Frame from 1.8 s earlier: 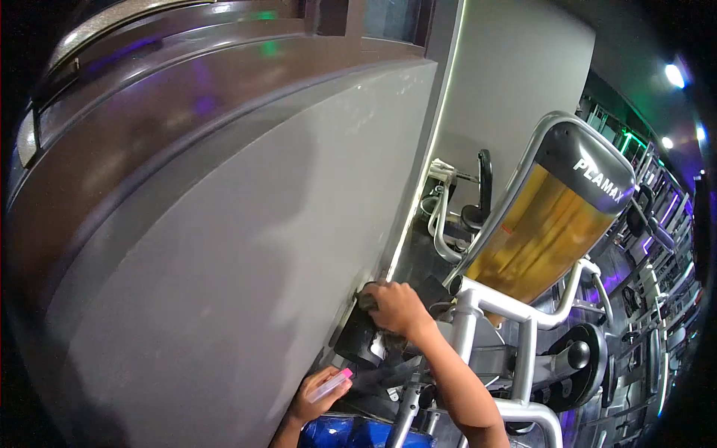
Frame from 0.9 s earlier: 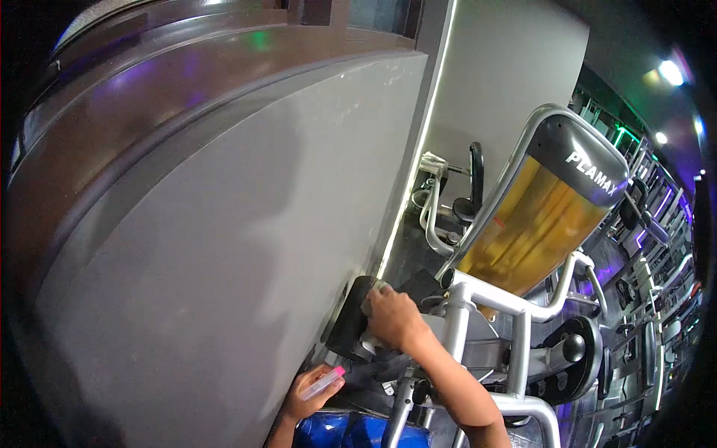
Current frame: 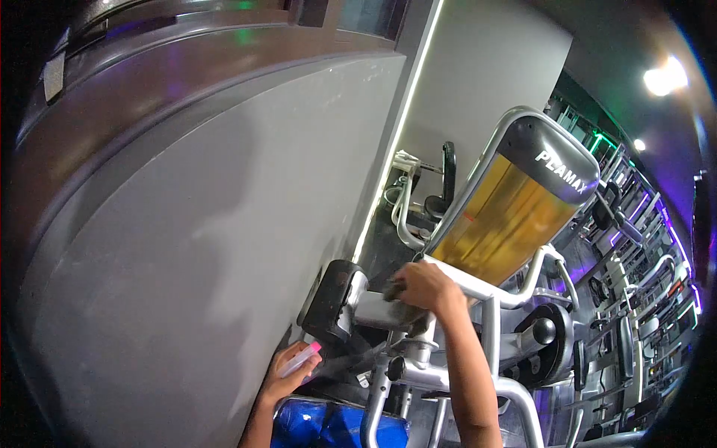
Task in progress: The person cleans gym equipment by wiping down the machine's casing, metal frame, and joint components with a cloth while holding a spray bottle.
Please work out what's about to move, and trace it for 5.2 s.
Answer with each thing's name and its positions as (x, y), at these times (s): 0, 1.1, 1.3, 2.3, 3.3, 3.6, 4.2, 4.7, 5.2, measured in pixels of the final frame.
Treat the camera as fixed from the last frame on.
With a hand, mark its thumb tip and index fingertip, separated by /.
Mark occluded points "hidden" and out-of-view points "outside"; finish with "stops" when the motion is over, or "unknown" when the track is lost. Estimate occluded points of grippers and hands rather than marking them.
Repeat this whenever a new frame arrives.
clear spray bottle with pink nozzle: (299, 361) (313, 365) (331, 378) (425, 436) outside outside outside (427, 429) (440, 421)
gray-green cleaning cloth: (397, 293) (391, 332) (455, 347) (465, 421) (462, 404) (474, 399) (448, 398) (462, 399) (478, 394)
left hand: (318, 355)/(317, 357) (334, 362)/(330, 364) (355, 379)/(349, 377) (442, 438)/(438, 434) outside outside (424, 441)/(418, 442) (441, 426)/(432, 425) (453, 418)/(443, 418)
right hand: (404, 294)/(398, 283) (401, 335)/(401, 325) (459, 361)/(456, 334) (462, 424)/(476, 412) (460, 404)/(467, 399) (473, 393)/(479, 392) (437, 406)/(453, 396) (456, 401)/(473, 394) (477, 393)/(479, 385)

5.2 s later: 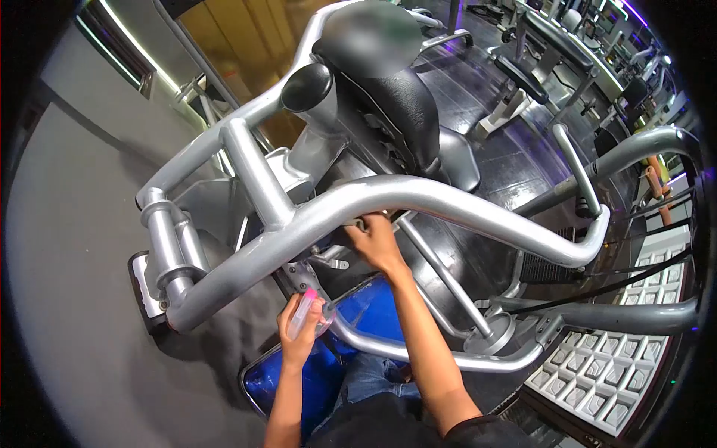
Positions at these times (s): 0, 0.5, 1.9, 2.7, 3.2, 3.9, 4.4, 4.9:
clear spray bottle with pink nozzle: (309, 315) (346, 341) (339, 318) (350, 301) (353, 281) (362, 275) (378, 258) (379, 252)
gray-green cleaning cloth: (356, 225) (344, 226) (367, 237) (372, 240) (369, 236) (372, 240) (374, 236) (393, 263)
left hand: (317, 300)/(321, 302) (341, 323)/(345, 324) (341, 304)/(343, 304) (349, 285)/(353, 287) (352, 263)/(353, 263) (369, 261)/(369, 262) (395, 253)/(391, 254) (393, 243)/(391, 245)
right hand: (349, 228)/(351, 212) (354, 229)/(348, 214) (365, 235)/(359, 226) (370, 236)/(363, 228) (371, 234)/(362, 226) (374, 238)/(366, 228) (378, 244)/(371, 232) (393, 256)/(392, 246)

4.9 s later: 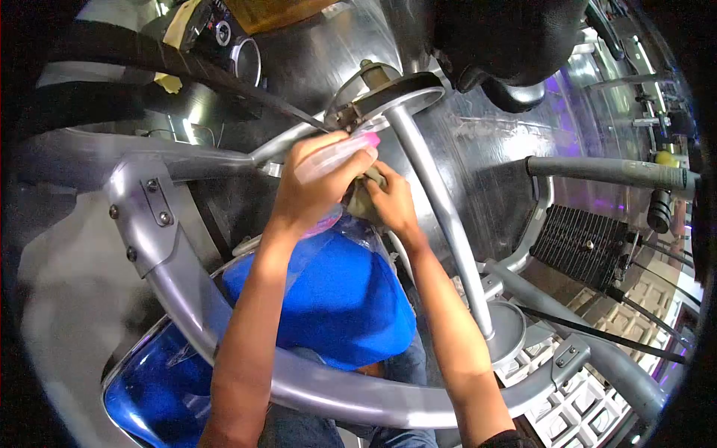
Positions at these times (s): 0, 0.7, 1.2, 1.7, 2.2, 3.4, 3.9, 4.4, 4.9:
clear spray bottle with pink nozzle: (328, 174) (337, 155) (342, 153) (344, 159) (343, 159) (325, 155) (326, 155) (329, 156) (332, 157)
gray-green cleaning cloth: (364, 193) (394, 93) (405, 85) (439, 117) (439, 135) (360, 156) (360, 152) (413, 129) (417, 126)
left hand: (373, 153)/(368, 159) (376, 144)/(367, 144) (376, 142)/(368, 153) (375, 150)/(360, 144) (371, 152)/(361, 150) (359, 146)/(342, 163) (360, 146)/(343, 161) (362, 147)/(344, 161) (366, 152)/(348, 164)
right hand: (366, 179)/(368, 157) (390, 115)/(371, 96) (410, 113)/(393, 88) (446, 97)/(448, 84) (453, 111)/(450, 110) (376, 133)/(370, 129) (379, 127)/(368, 128) (435, 96)/(421, 98) (434, 100)/(420, 98)

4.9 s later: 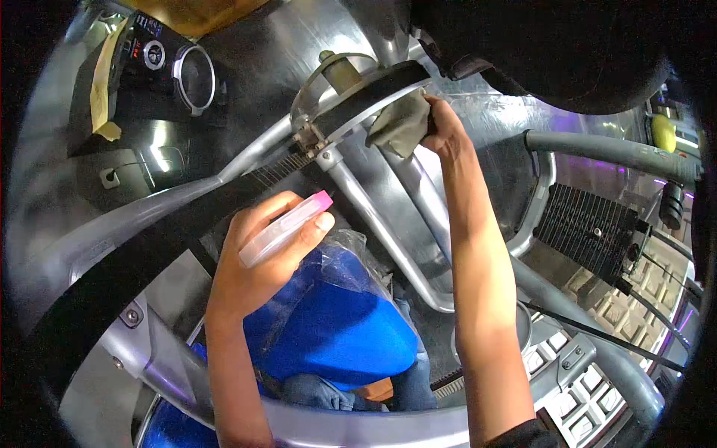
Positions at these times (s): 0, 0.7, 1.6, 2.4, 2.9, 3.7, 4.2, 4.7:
clear spray bottle with pink nozzle: (285, 231) (287, 232) (293, 235) (305, 244) (307, 242) (336, 273) (357, 288) (367, 310)
gray-green cleaning cloth: (400, 124) (397, 129) (420, 154) (414, 173) (393, 146) (406, 176) (430, 175) (460, 220)
left hand: (328, 216)/(308, 233) (327, 219)/(312, 231) (330, 225)/(308, 229) (350, 254)/(329, 231) (341, 246)/(322, 222) (372, 278)/(353, 271) (396, 289)/(370, 280) (409, 310)/(388, 298)
right hand: (419, 90)/(401, 90) (400, 103)/(390, 106) (423, 150)/(427, 137) (412, 202)/(402, 186) (380, 171)/(374, 164) (417, 191)/(406, 167) (427, 169)/(429, 148) (450, 199)/(450, 193)

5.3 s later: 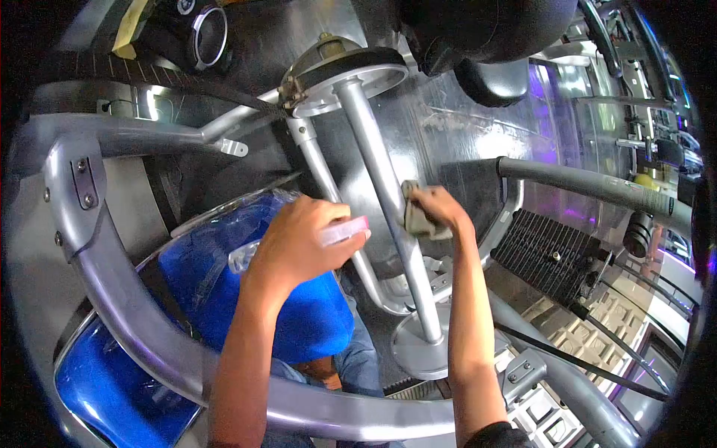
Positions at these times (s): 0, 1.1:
gray-green cleaning cloth: (421, 214) (375, 185)
right hand: (409, 191)/(414, 200) (380, 195)/(379, 176)

